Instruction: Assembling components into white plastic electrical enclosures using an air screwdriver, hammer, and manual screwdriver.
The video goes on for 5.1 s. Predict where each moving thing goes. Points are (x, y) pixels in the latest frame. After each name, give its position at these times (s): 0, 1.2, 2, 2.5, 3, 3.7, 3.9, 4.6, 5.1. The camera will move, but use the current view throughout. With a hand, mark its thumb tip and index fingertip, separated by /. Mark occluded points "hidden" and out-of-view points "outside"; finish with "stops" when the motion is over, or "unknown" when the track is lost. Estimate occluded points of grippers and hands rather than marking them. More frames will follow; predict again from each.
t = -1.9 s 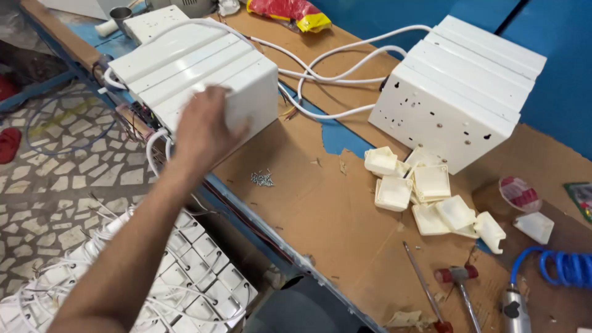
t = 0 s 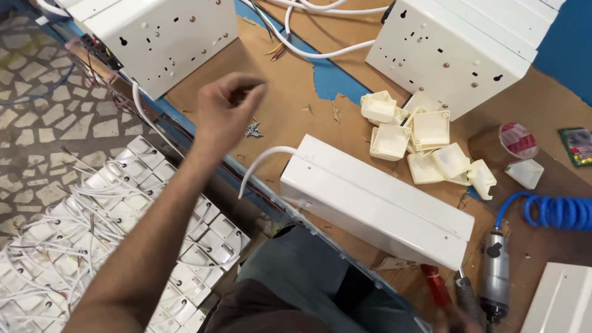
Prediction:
white enclosure with cable: (377, 202) (377, 202) (377, 202) (377, 202) (377, 202) (360, 195) (362, 200) (359, 196) (358, 195)
silver air screwdriver with blue coiled hose: (495, 276) (522, 278) outside outside (519, 289) (508, 299) stops
red-tipped hammer: (464, 289) (464, 289) (464, 289) (464, 289) (464, 289) (536, 154) (358, 133) (292, 106) (292, 106)
left hand: (268, 96)/(267, 88) (254, 128)/(255, 123) (336, 252)/(342, 254) (398, 289)/(410, 288) (357, 245)/(355, 221) (399, 256)/(385, 192) (403, 256)/(393, 194) (395, 255)/(394, 192) (397, 252)/(392, 191)

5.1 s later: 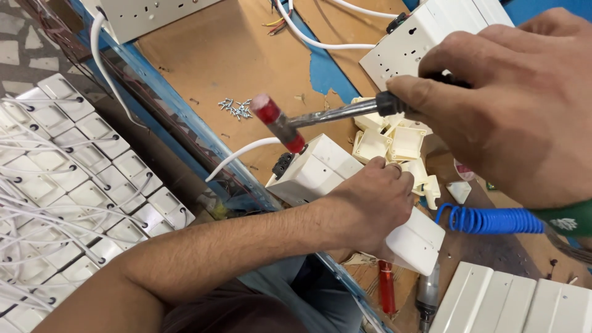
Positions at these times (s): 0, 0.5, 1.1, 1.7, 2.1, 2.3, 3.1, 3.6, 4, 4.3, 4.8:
white enclosure with cable: (356, 202) (357, 201) (371, 203) (375, 205) (375, 205) (375, 205) (378, 211) stops
silver air screwdriver with blue coiled hose: (428, 289) (428, 289) (428, 289) (428, 289) (428, 289) (428, 289) (428, 272) outside outside outside outside
red-tipped hammer: (347, 111) (357, 112) (537, 201) outside (388, 312) (386, 307) (433, 270) stops
left hand: (388, 262)/(389, 202) (389, 265)/(388, 201) (400, 265)/(392, 204) (396, 259)/(405, 195) (394, 255)/(403, 196) (392, 254)/(403, 195) (254, 256)/(261, 247) (354, 279)/(355, 280) (386, 303)/(392, 301) (390, 311)/(397, 306) (388, 310)/(393, 304)
right hand: (443, 144)/(396, 84) (439, 135)/(407, 90) (491, 247)/(517, 246) (384, 326)/(390, 324) (363, 306)/(374, 308) (359, 305)/(370, 309) (422, 272)/(443, 274) (509, 327)/(494, 306) outside outside outside

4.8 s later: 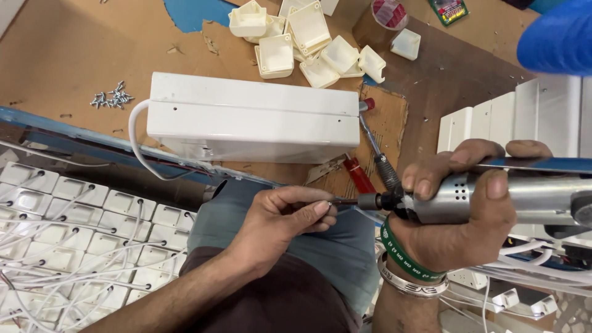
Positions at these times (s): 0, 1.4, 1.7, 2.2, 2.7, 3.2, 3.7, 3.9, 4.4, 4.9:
white enclosure with cable: (254, 117) (254, 117) (256, 104) (253, 105) (251, 118) (253, 117) (254, 116) (254, 117) (239, 113) (239, 113)
silver air screwdriver with blue coiled hose: (490, 196) (514, 136) (505, 76) (479, 55) (466, 77) (465, 75) (442, 61) (443, 56) (446, 117) (447, 137)
small silver screw: (332, 203) (347, 158) (356, 124) (353, 123) (345, 129) (347, 128) (347, 123) (346, 126) (359, 118) (359, 118)
left hand: (319, 207)/(330, 199) (335, 158)/(342, 111) (347, 138)/(345, 62) (351, 150)/(350, 67) (343, 153)/(330, 100) (337, 149)/(330, 99) (340, 151)/(329, 104) (335, 151)/(329, 103) (144, 69)/(134, 46) (73, 107)/(73, 102)
right hand: (488, 179)/(515, 154) (500, 124)/(534, 91) (466, 54)/(541, 11) (425, 43)/outside (393, 65)/(419, 47) (389, 71)/(412, 51) (366, 64)/(389, 42) (371, 60)/(391, 38) unknown

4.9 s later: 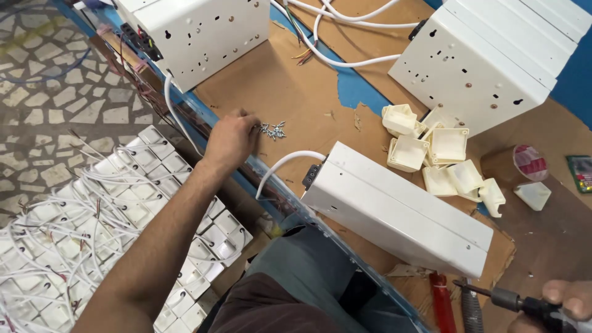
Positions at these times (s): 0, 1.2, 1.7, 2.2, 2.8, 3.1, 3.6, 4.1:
white enclosure with cable: (398, 211) (398, 211) (398, 211) (379, 201) (376, 200) (373, 200) (371, 195) (369, 195)
silver air screwdriver with blue coiled hose: (553, 314) (532, 270) (503, 244) (475, 153) (445, 135) (438, 138) (439, 138) (423, 138)
small silver screw: hidden (359, 220) (361, 217) (356, 174) (350, 177) stops
left hand: (256, 129)/(258, 126) (345, 218)/(357, 212) (345, 217)/(354, 206) (346, 184)/(340, 132) (345, 178)/(332, 135) (344, 177)/(329, 133) stops
right hand: outside outside (538, 324)/(540, 285) (432, 131)/(457, 108) (400, 125)/(413, 104) (391, 128)/(408, 109) (387, 130)/(403, 115) (373, 131)/(395, 113)

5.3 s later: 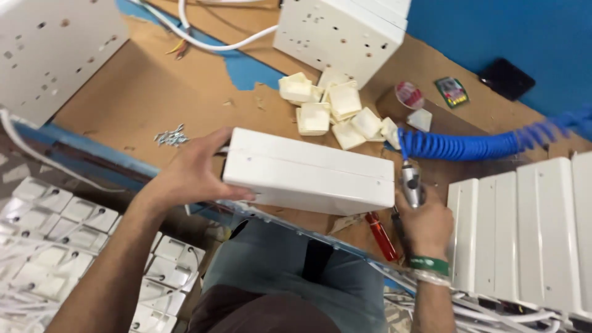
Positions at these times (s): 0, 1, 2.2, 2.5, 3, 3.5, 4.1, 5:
white enclosure with cable: (309, 173) (295, 209) (307, 171) (296, 167) (298, 167) (300, 167) (295, 169) (308, 161)
silver air screwdriver with blue coiled hose: (413, 190) (409, 206) (409, 206) (409, 206) (409, 206) (409, 206) (409, 206) (408, 194)
red-tipped hammer: (399, 227) (399, 227) (393, 206) (388, 204) (411, 181) (399, 135) (408, 155) (386, 217)
left hand: (250, 198)/(249, 136) (223, 170)/(220, 155) (233, 157)/(207, 125) (318, 203)/(304, 127) (329, 210)/(308, 139) (330, 211)/(312, 142) (330, 208)/(310, 143) (331, 192)/(326, 140)
right hand: (397, 193)/(417, 188) (375, 202)/(355, 186) (390, 230)/(405, 223) (390, 235)/(399, 218) (410, 199)/(425, 195) (430, 171)/(428, 141) (439, 182)/(440, 151) (397, 199)/(410, 205)

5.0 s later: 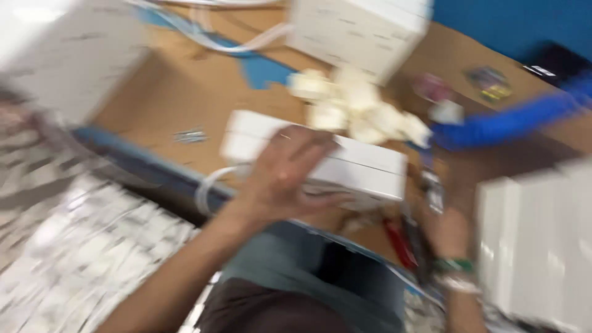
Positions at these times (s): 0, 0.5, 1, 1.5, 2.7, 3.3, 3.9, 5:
white enclosure with cable: (314, 162) (305, 163) (305, 163) (305, 163) (304, 156) (299, 159) (300, 161) (328, 158)
silver air screwdriver with blue coiled hose: (434, 196) (475, 219) (489, 235) (523, 254) (500, 108) (484, 115) (478, 100) (487, 180)
small silver screw: hidden hidden hidden (350, 246) (383, 161) (379, 161) (378, 160) hidden
left hand: (333, 193)/(325, 140) (149, 143)/(146, 137) (159, 141)/(156, 142) (337, 254)/(340, 245) (367, 176)/(385, 124) (375, 171)/(377, 121) (373, 174)/(374, 123) (169, 123)/(161, 111)
right hand: (421, 201)/(437, 207) (469, 204)/(461, 205) (483, 219)/(463, 208) (551, 257)/(538, 224) (453, 100)/(471, 79) (423, 112)/(435, 94) (414, 109)/(422, 91) (481, 140)/(470, 140)

